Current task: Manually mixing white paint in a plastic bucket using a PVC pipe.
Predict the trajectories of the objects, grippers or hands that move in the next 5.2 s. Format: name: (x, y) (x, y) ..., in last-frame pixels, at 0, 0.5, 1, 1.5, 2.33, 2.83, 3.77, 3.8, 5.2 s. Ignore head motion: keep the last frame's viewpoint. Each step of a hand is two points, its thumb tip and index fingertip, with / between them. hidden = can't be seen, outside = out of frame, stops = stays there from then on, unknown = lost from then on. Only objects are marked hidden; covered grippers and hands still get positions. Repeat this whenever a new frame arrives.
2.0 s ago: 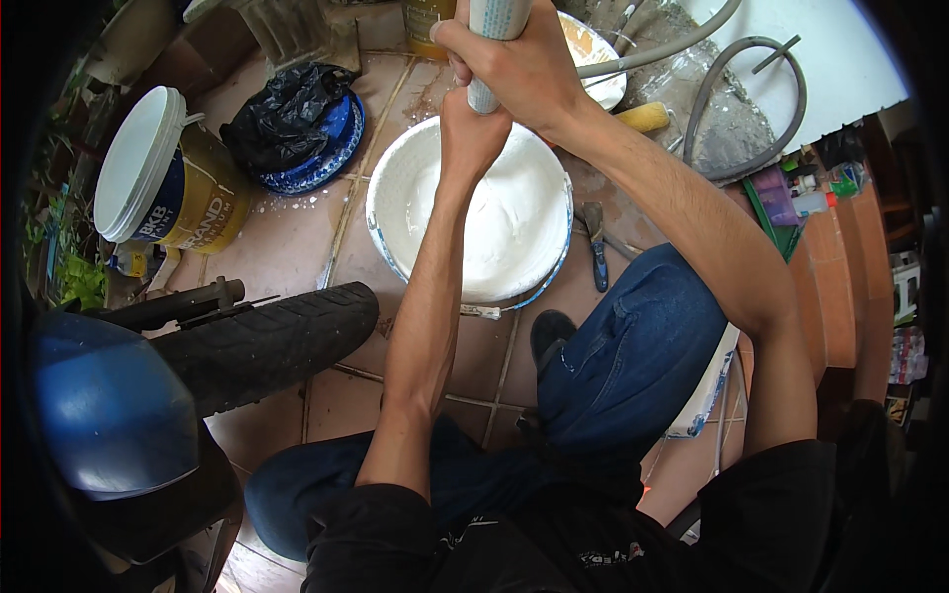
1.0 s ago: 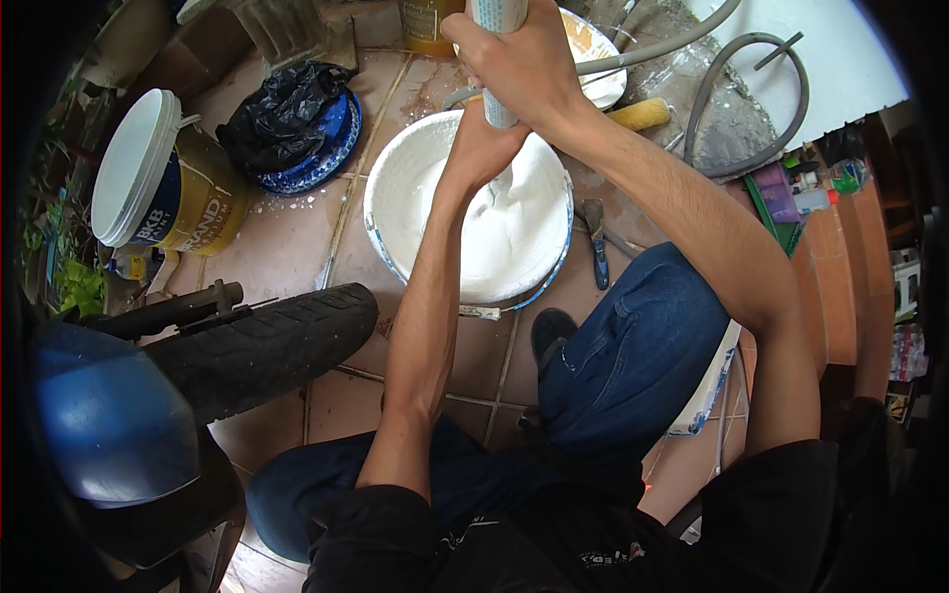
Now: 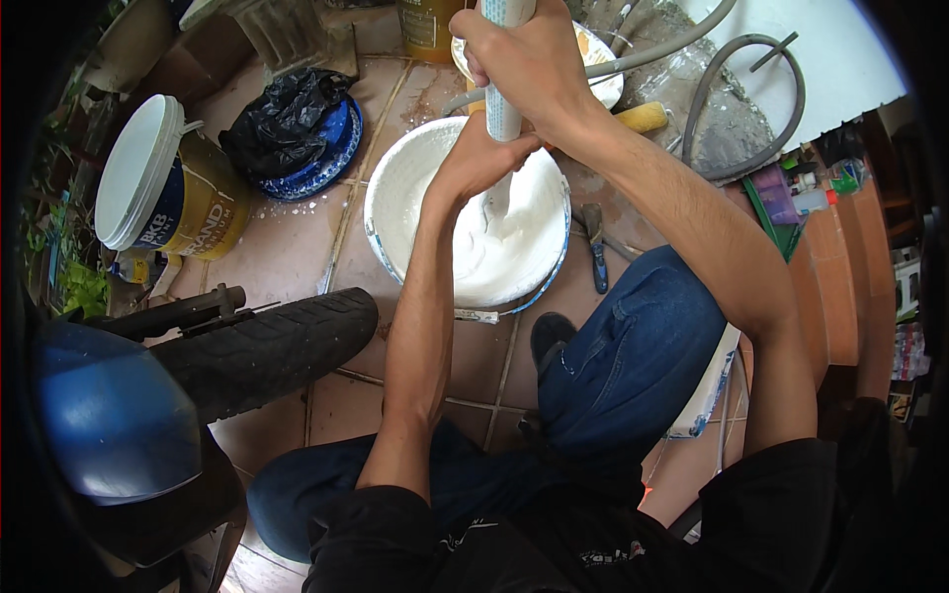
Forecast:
white PVC pipe: (503, 116) (466, 107) (499, 116) (463, 108) (487, 107) (476, 115) (462, 119) (466, 121) (493, 121)
left hand: (544, 140)/(533, 140) (493, 104)/(482, 101) (536, 149)/(526, 147) (493, 105)/(482, 100) (523, 103)/(511, 88) (497, 144)/(485, 139) (487, 133)/(471, 124) (490, 142)/(475, 135) (520, 158)/(509, 154)
right hand: (464, 15)/(472, 42) (425, 55)/(442, 77) (465, 37)/(479, 61) (422, 54)/(439, 80) (445, 31)/(459, 57) (437, 45)/(450, 69) (416, 62)/(434, 82) (422, 60)/(438, 82) (453, 49)/(468, 73)

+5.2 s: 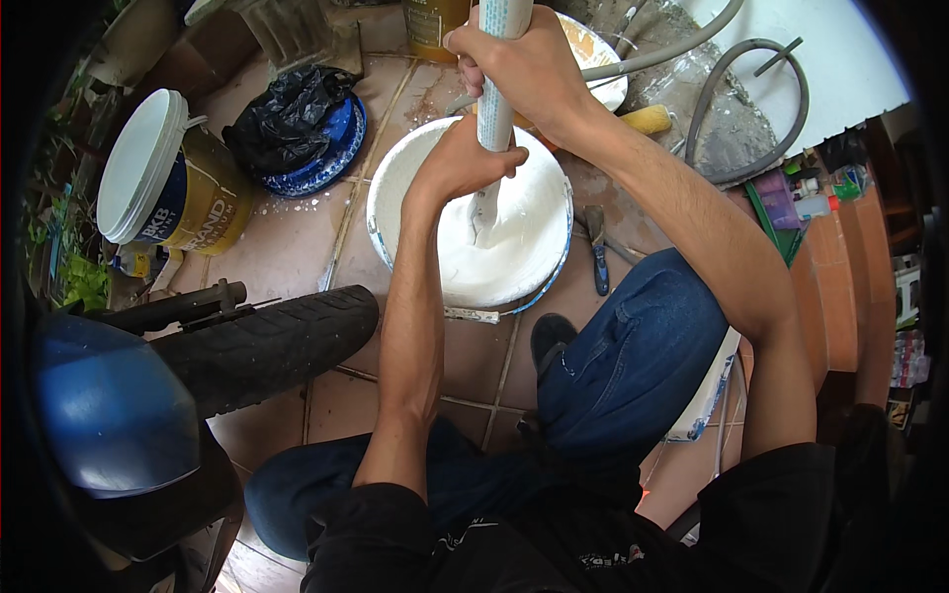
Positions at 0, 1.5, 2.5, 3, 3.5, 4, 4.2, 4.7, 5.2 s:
white PVC pipe: (495, 122) (469, 110) (469, 109) (483, 125) (472, 103) (486, 122) (503, 116) (463, 109) (505, 116)
left hand: (522, 159)/(511, 155) (489, 117)/(465, 115) (492, 114)/(464, 106) (497, 169)/(480, 141) (502, 111)/(473, 103) (500, 162)/(479, 142) (527, 147)/(502, 126) (479, 124)/(455, 115) (531, 148)/(499, 131)
right hand: (457, 50)/(472, 73) (425, 56)/(443, 76) (421, 58)/(443, 78) (438, 64)/(449, 79) (428, 41)/(450, 68) (443, 50)/(459, 72) (460, 34)/(474, 57) (411, 52)/(436, 74) (465, 36)/(480, 61)

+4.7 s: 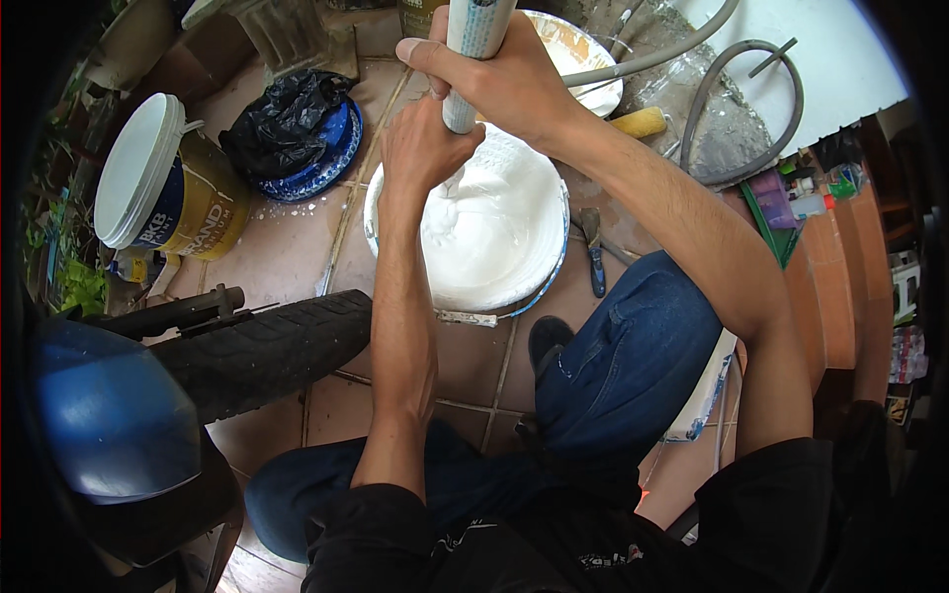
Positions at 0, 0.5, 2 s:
white PVC pipe: (460, 113) (502, 120) (465, 114)
left hand: (475, 128)/(451, 118) (527, 151)/(495, 134) (490, 123)/(457, 111)
right hand: (407, 57)/(433, 78) (461, 40)/(476, 65) (412, 56)/(442, 83)

